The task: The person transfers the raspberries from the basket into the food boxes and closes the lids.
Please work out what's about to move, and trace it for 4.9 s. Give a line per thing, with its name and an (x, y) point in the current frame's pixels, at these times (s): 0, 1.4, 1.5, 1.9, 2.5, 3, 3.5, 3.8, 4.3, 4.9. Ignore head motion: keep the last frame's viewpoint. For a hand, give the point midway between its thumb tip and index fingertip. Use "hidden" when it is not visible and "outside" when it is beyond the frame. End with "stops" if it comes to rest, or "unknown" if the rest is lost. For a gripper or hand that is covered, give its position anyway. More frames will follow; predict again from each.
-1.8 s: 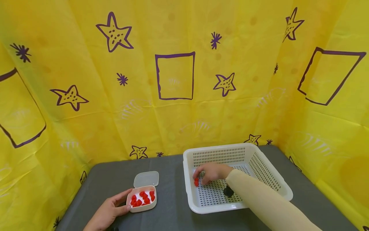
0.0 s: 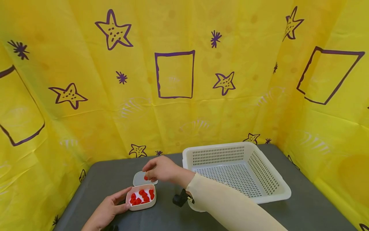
red raspberry: (196, 183) (196, 183) (196, 183) (197, 183) (200, 167) (169, 147) (144, 163) (141, 181) hidden hidden
right hand: (141, 176) (201, 172) (199, 177) (195, 184) (197, 170) (166, 149) (140, 167) (137, 167) (155, 149) (170, 146)

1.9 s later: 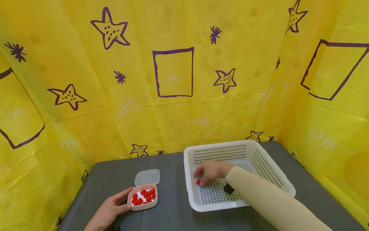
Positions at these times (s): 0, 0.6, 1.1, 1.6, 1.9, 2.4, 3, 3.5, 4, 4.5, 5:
red raspberry: (198, 182) (201, 166) (169, 147) (144, 164) (141, 182) hidden hidden hidden hidden hidden hidden
translucent food box lid: (148, 178) (148, 178) (148, 178) (148, 178) (148, 178) (148, 178) (148, 178) (148, 178) (149, 175) (143, 166) (138, 173)
left hand: (130, 198) (130, 199) (130, 198) (129, 199) (129, 199) (129, 199) (126, 192) (119, 172) (123, 169) (129, 164) (127, 176)
right hand: (196, 184) (199, 169) (166, 149) (139, 168) (137, 168) (155, 149) (170, 146) (157, 162) (154, 169) (148, 160) (142, 174)

